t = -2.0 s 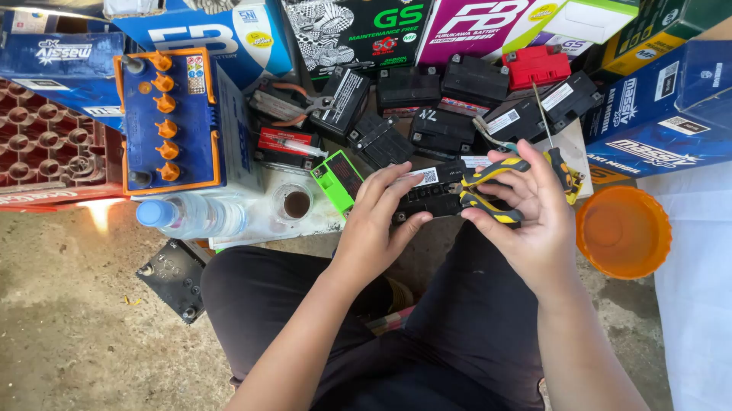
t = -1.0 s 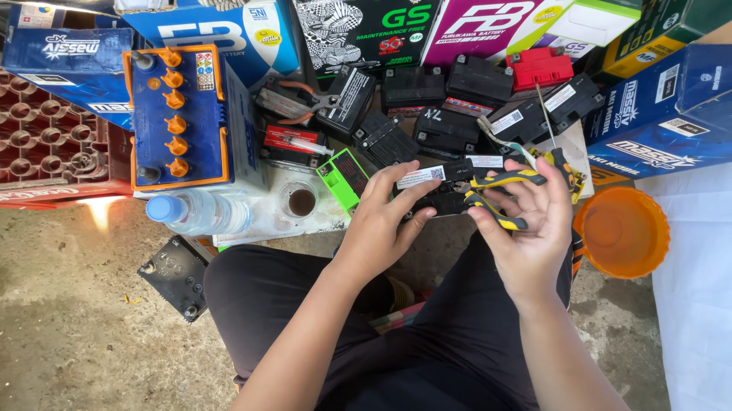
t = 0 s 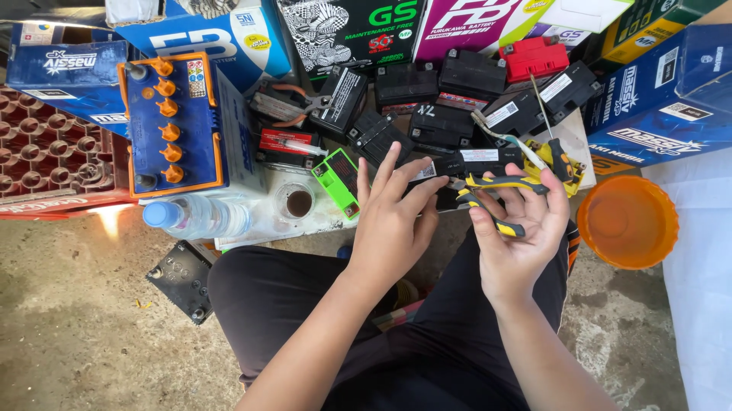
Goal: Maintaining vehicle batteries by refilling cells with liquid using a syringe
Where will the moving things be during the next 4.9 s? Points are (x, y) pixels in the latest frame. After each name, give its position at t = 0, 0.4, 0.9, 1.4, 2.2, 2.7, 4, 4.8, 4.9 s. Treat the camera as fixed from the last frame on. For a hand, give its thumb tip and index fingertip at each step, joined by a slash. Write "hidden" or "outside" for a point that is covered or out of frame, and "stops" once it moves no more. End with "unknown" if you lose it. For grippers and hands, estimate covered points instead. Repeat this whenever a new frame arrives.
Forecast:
yellow and black handled pliers: (489, 196) (472, 197) (484, 206) (485, 202) (482, 194) (472, 185) (479, 185) stops
left hand: (428, 201)/(447, 178) (422, 188)/(417, 181) (338, 197)/(338, 186) (342, 197)/(344, 185) (332, 200)/(335, 179) (418, 220)/(409, 180) (416, 208)/(436, 182) stops
right hand: (469, 208)/(548, 170) (460, 210)/(534, 162) (477, 225)/(539, 176) (477, 222)/(537, 173) (471, 215)/(527, 161) (459, 209)/(506, 135) (471, 196)/(527, 153) stops

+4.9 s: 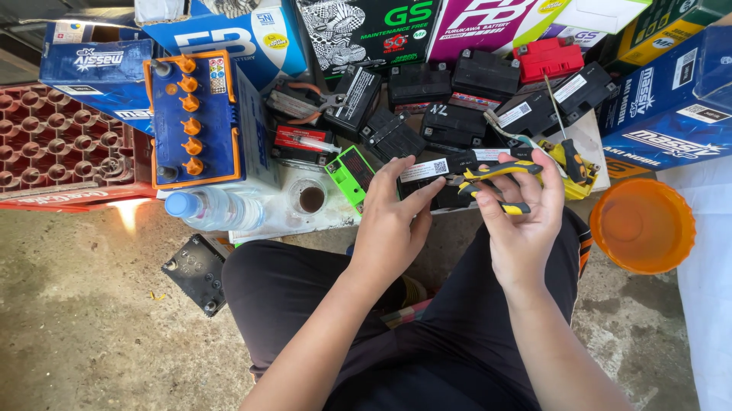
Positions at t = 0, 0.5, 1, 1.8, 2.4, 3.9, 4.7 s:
yellow and black handled pliers: (488, 184) (492, 180) (491, 181) (485, 189) (484, 189) (483, 189) (470, 184)
left hand: (423, 201)/(445, 178) (438, 190)/(446, 175) (430, 179)/(429, 173) (351, 186)/(353, 179) (345, 191)/(349, 180) (354, 205)/(360, 195) (428, 208)/(410, 165)
right hand: (478, 194)/(539, 152) (490, 187)/(544, 147) (497, 187)/(538, 145) (481, 198)/(533, 156) (482, 199)/(534, 155) (475, 201)/(532, 153) (453, 205)/(506, 138)

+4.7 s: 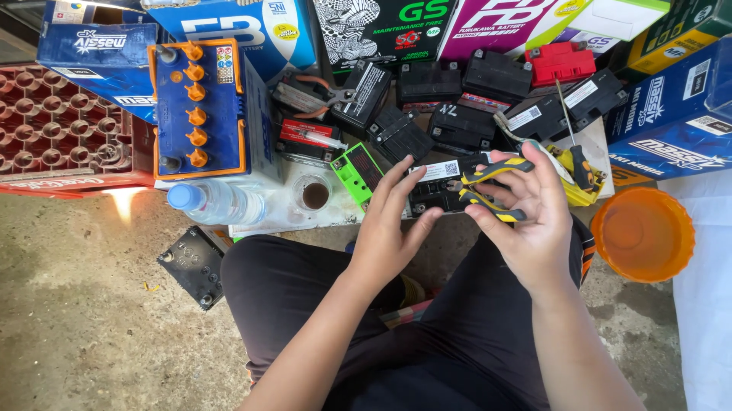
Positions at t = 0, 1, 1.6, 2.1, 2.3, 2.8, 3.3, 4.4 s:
left hand: (440, 210)/(425, 166) (432, 205)/(436, 179) (433, 201)/(440, 179) (435, 200)/(445, 178) (437, 198)/(445, 176) (427, 193)/(434, 178) (427, 192)/(429, 176) (352, 178)/(353, 169)
right hand: (466, 208)/(526, 142) (473, 199)/(535, 144) (464, 205)/(531, 153) (467, 204)/(538, 161) (474, 201)/(543, 159) (473, 203)/(538, 159) (458, 203)/(518, 155) (484, 206)/(538, 155)

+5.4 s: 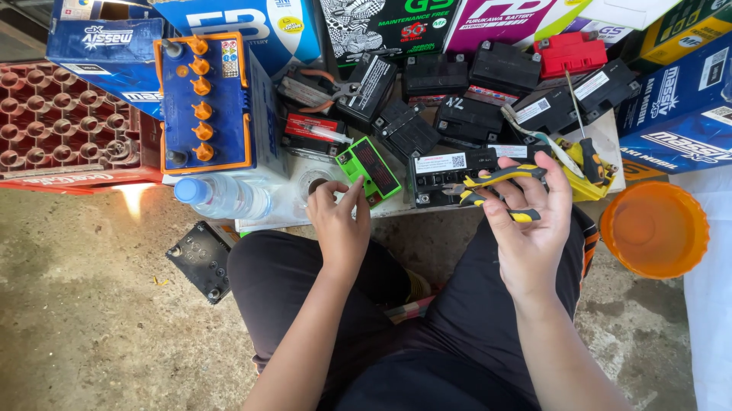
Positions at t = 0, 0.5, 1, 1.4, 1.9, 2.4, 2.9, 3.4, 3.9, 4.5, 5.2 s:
yellow and black handled pliers: (491, 190) (491, 189) (492, 189) (495, 186) (491, 184) (476, 176) (470, 172) (474, 183) (479, 192) (485, 188) (492, 181)
left hand: (361, 191)/(366, 177) (362, 189)/(366, 178) (363, 192)/(365, 177) (387, 213)/(391, 188) (446, 217)/(411, 173) (435, 205)/(421, 174) (432, 205)/(426, 181) (431, 204)/(426, 176) (431, 197)/(438, 176) (436, 189)/(437, 172) (436, 174)/(435, 171)
right hand: (489, 202)/(544, 152) (487, 203)/(546, 153) (488, 202)/(545, 152) (490, 198)/(559, 146) (478, 201)/(540, 146) (461, 208)/(507, 126) (454, 202)/(494, 122) (457, 206)/(512, 148) (457, 203)/(527, 163) (469, 196)/(534, 159) (492, 189)/(539, 151)

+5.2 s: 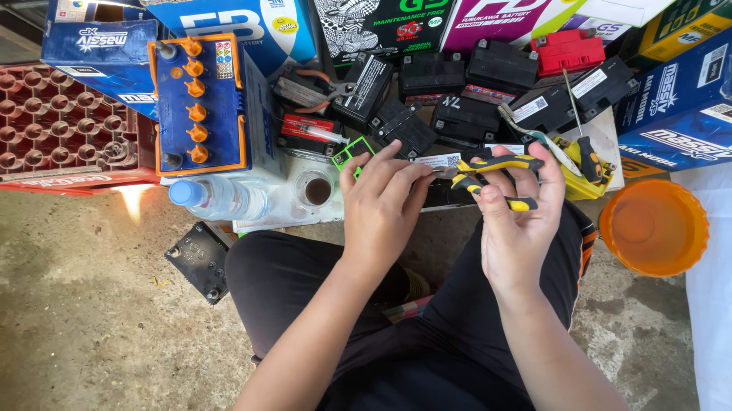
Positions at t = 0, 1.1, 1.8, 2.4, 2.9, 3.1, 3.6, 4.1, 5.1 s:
yellow and black handled pliers: (486, 178) (486, 184) (480, 185) (453, 186) (443, 188) (441, 195) (446, 195) (450, 195) (464, 192)
left hand: (430, 172)/(429, 169) (367, 173)/(366, 161) (354, 170)/(359, 158) (411, 199)/(412, 177) (411, 197)/(409, 173) (409, 197)/(408, 172) (411, 198)/(408, 171) (409, 198)/(417, 176) (379, 185)/(376, 178)
right hand: (486, 187)/(533, 148) (481, 194)/(534, 147) (472, 197)/(526, 146) (431, 209)/(473, 140) (414, 212)/(467, 151) (412, 214)/(473, 164) (421, 214)/(485, 164) (423, 212)/(490, 168) (450, 204)/(515, 159)

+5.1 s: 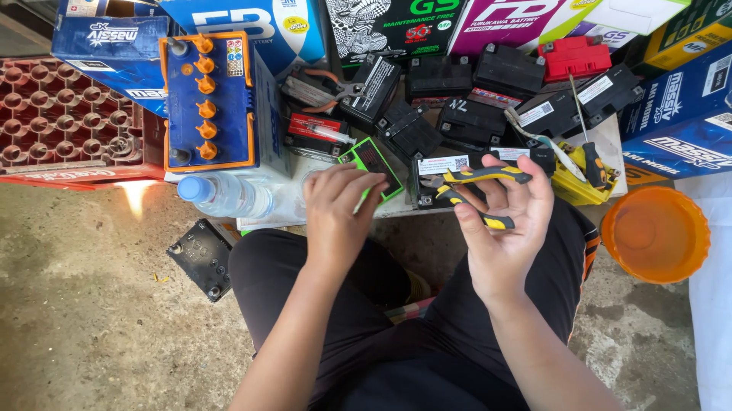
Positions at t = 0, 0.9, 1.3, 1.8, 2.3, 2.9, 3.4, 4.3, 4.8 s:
yellow and black handled pliers: (471, 191) (505, 184) (538, 178) (575, 158) (529, 169) (526, 163) (524, 163) (548, 158) (529, 160)
left hand: (387, 182)/(384, 175) (361, 189)/(363, 177) (360, 190)/(359, 174) (361, 187)/(358, 169) (378, 189)/(377, 168) (387, 200)/(387, 182) (382, 201)/(384, 184) stops
right hand: (458, 203)/(523, 159) (491, 193)/(577, 158) (527, 189)/(604, 162) (560, 160)/(623, 152) (505, 171)/(560, 161) (499, 173)/(543, 155) (501, 175)/(544, 156) (518, 167)/(557, 154) (496, 170)/(541, 153)

